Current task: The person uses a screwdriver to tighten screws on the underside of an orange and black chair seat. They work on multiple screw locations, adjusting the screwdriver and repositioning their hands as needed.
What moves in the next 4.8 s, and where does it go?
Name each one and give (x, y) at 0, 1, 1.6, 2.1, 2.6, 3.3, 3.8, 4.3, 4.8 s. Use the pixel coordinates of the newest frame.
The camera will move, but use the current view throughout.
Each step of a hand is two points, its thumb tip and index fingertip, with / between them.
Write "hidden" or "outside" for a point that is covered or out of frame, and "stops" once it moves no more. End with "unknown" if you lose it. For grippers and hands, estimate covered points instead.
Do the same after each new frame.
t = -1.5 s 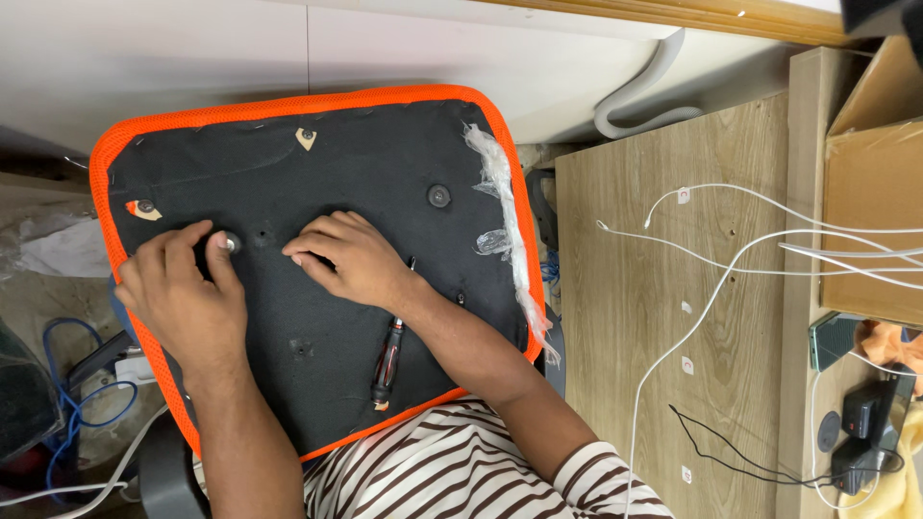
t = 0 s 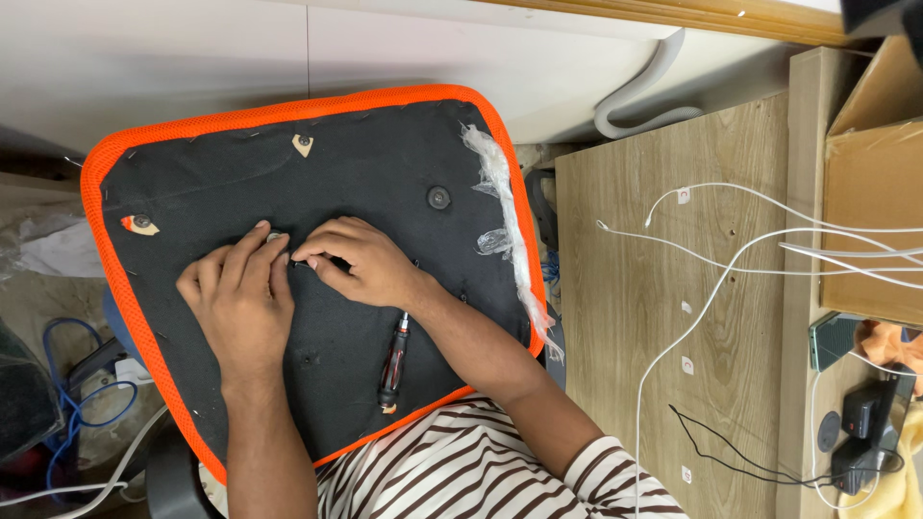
left hand: (284, 253)/(276, 244) (277, 250)/(265, 238) (273, 259)/(266, 247) (279, 254)/(255, 244) (282, 254)/(261, 250) (273, 246)/(265, 240) (263, 235)/(253, 229) (278, 243)/(244, 217) (276, 260)/(254, 237)
right hand: (309, 262)/(297, 258) (316, 263)/(304, 261) (316, 263)/(303, 259) (314, 267)/(301, 259) (315, 266)/(302, 260) (284, 243)/(271, 225) (275, 233)/(256, 211) (285, 238)/(267, 226) (278, 253)/(270, 242)

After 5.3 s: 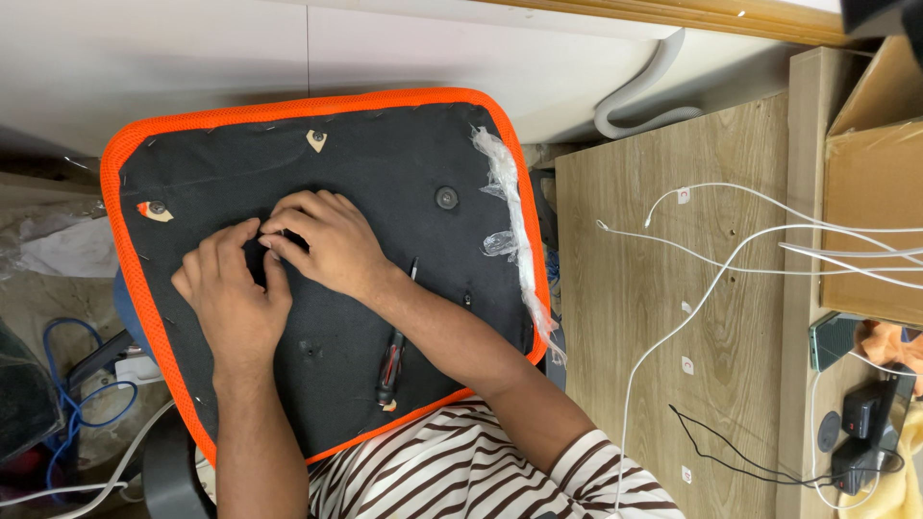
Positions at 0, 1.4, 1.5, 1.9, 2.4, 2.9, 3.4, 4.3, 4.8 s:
orange and black chair seat: (323, 261) (310, 244) (311, 243) (310, 243) (307, 246) (300, 252) stops
round black foot with silver screw: (264, 235) (245, 204) (246, 203) (245, 205) (243, 208) (232, 220) stops
left hand: (272, 253)/(252, 228) (254, 219)/(231, 187) (254, 220)/(232, 186) (256, 221)/(231, 186) (258, 223)/(228, 198) (246, 242)/(217, 211) (215, 243)/(200, 222) (221, 237)/(218, 228) (217, 235)/(218, 228)
right hand: (268, 244)/(267, 230) (250, 206)/(237, 195) (251, 204)/(240, 196) (251, 206)/(243, 198) (253, 208)/(240, 195) (245, 221)/(228, 208) (244, 220)/(229, 209) (248, 226)/(217, 208) (242, 228)/(218, 210)

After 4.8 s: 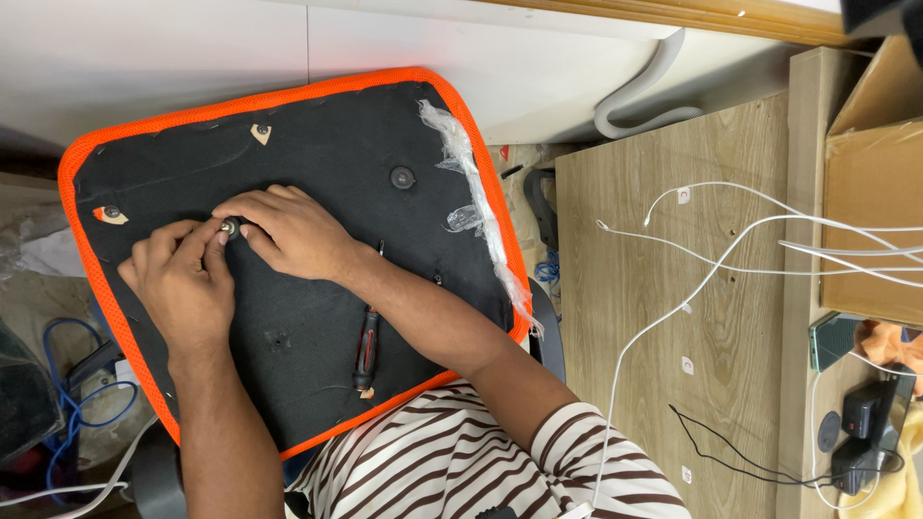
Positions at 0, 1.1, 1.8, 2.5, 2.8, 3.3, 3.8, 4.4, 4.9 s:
orange and black chair seat: (294, 254) (294, 254) (285, 257) (286, 257) (285, 259) (290, 262) (300, 265) (308, 265) (310, 269)
round black foot with silver screw: (229, 226) (228, 228) (208, 245) (204, 245) (210, 244) (219, 246) (234, 242) (250, 242) (257, 244)
left hand: (217, 236)/(218, 229) (211, 242)/(217, 227) (194, 265)/(191, 245) (203, 262)/(190, 245) (215, 261)/(197, 253) (217, 258)/(213, 249) (227, 256)/(227, 245) (242, 251)/(241, 240) (245, 255)/(251, 250)
right hand: (242, 229)/(218, 211) (242, 231)/(220, 209) (213, 248)/(205, 238) (211, 250)/(207, 238) (223, 248)/(212, 234) (242, 253)/(225, 244) (260, 253)/(242, 247) (275, 255)/(260, 247) (280, 260)/(265, 253)

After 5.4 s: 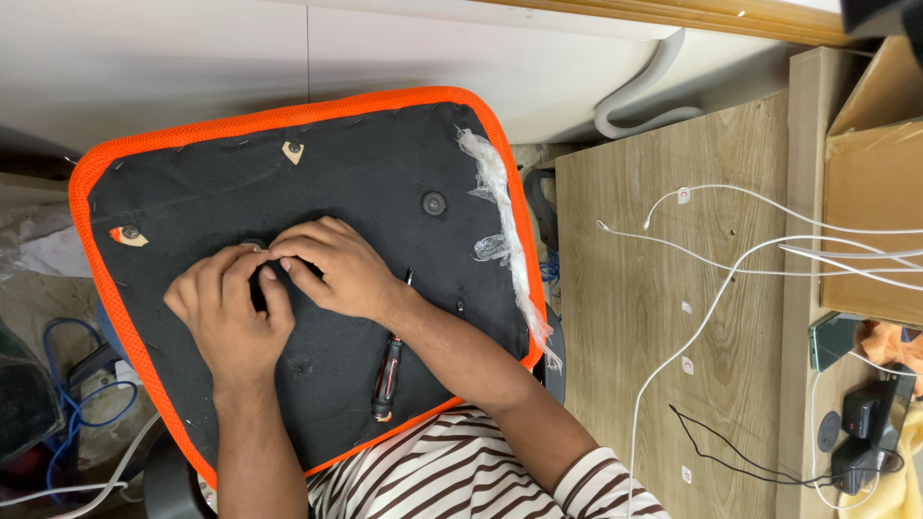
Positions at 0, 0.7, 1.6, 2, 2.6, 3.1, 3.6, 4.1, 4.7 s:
black and red screwdriver: (389, 366) (389, 366) (401, 371) (364, 365) (361, 344) (305, 298) (239, 278) (292, 201) (328, 182)
left hand: (266, 266)/(261, 256) (399, 334)/(355, 306) (416, 353)/(395, 300) (368, 337)/(396, 324) (383, 349)/(370, 309) (325, 306)/(289, 294) (260, 288)/(176, 283) (252, 278)/(233, 270) (252, 263)/(239, 257)
right hand: (288, 264)/(272, 257) (331, 212)/(317, 208) (357, 194)/(351, 191) (348, 201)/(341, 200) (333, 220)/(327, 219) (306, 249)/(295, 246) (298, 262)/(295, 252) (323, 237)/(301, 234) (311, 236)/(290, 222)

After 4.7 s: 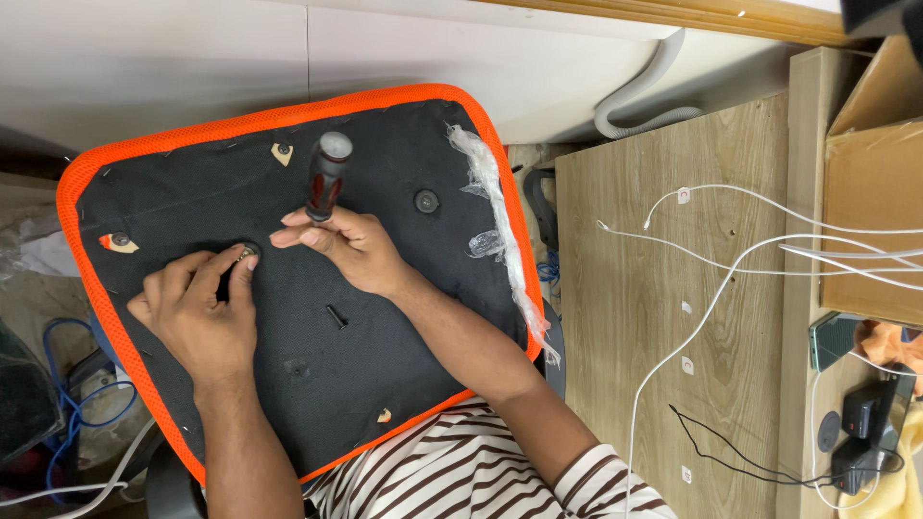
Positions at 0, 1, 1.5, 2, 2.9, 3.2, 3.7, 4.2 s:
black and red screwdriver: (326, 182) (231, 215) (214, 247) (228, 252) (231, 215) (239, 264) (284, 227) (292, 189)
right hand: (309, 235)/(288, 222) (234, 246)/(222, 233) (234, 259)/(226, 245) (236, 264)/(227, 255) (229, 266)/(224, 250) (240, 262)/(240, 255) (259, 255)/(241, 241) (271, 243)/(259, 232)

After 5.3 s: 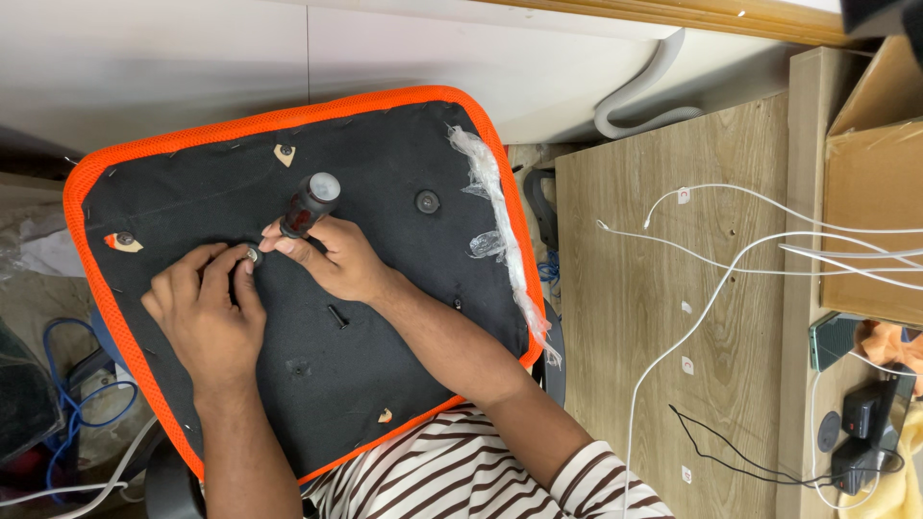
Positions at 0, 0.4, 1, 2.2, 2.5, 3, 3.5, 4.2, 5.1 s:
orange and black chair seat: (306, 271) (303, 271) (298, 272) (297, 272) (300, 274) (308, 273) (324, 273) (329, 273) (317, 273)
black and red screwdriver: (306, 211) (296, 218) (246, 243) (198, 278) (211, 261) (225, 244) (296, 198) (297, 244) (317, 256)
round black foot with silver screw: (252, 255) (241, 257) hidden hidden hidden hidden (269, 245) hidden hidden
left hand: (245, 265)/(241, 258) (251, 263)/(228, 263) (238, 272)/(218, 273) (232, 276)/(216, 280) (238, 271)/(223, 275) (250, 266)/(235, 269) (279, 249)/(258, 244) (282, 249)/(262, 245) (271, 268)/(244, 253)
right hand: (283, 249)/(269, 234) (260, 249)/(245, 241) (233, 271)/(221, 265) (221, 277)/(205, 264) (224, 271)/(226, 264) (243, 265)/(236, 259) (274, 243)/(261, 228) (276, 249)/(275, 243) (259, 260)/(246, 228)

